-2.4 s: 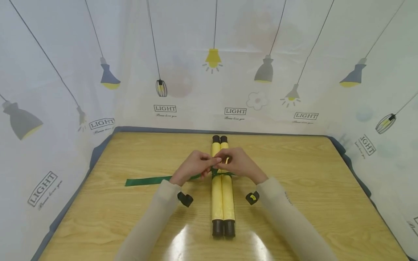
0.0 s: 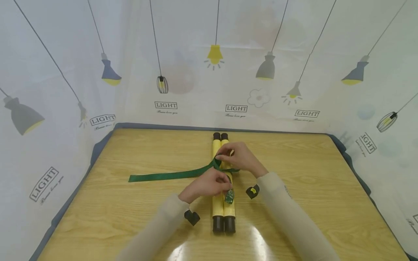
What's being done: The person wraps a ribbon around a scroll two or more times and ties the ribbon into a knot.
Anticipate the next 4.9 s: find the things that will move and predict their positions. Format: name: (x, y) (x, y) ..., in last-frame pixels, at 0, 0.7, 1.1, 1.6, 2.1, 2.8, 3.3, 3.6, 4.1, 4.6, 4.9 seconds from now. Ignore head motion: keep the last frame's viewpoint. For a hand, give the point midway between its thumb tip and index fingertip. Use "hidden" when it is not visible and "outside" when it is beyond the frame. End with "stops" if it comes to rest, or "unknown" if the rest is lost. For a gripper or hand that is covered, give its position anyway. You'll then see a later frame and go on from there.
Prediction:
green ribbon: (214, 165) (215, 166) (218, 165) (216, 171) (215, 170) (215, 169) (215, 169) (216, 169) (218, 169) (216, 169) (220, 171)
left hand: (231, 184) (238, 189) (222, 169) (220, 160) (217, 159) (213, 157) (209, 155) (206, 156) (204, 158) (209, 155) (219, 169)
right hand: (217, 156) (218, 156) (218, 157) (217, 156) (218, 157) (221, 179) (235, 174) (248, 175) (260, 182) (247, 169) (234, 162)

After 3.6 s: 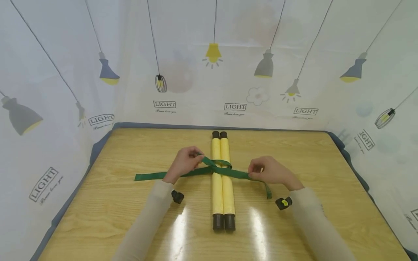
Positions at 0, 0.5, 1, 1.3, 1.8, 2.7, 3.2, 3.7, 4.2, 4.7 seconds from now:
green ribbon: (215, 167) (217, 167) (215, 168) (220, 170) (222, 172) (222, 165) (222, 165) (218, 164) (218, 164) (221, 166)
left hand: (205, 155) (203, 157) (208, 154) (218, 168) (222, 173) (219, 163) (217, 161) (213, 157) (203, 161) (200, 166)
right hand: (248, 173) (259, 180) (246, 167) (233, 161) (222, 164) (223, 160) (223, 160) (224, 160) (231, 158) (248, 162)

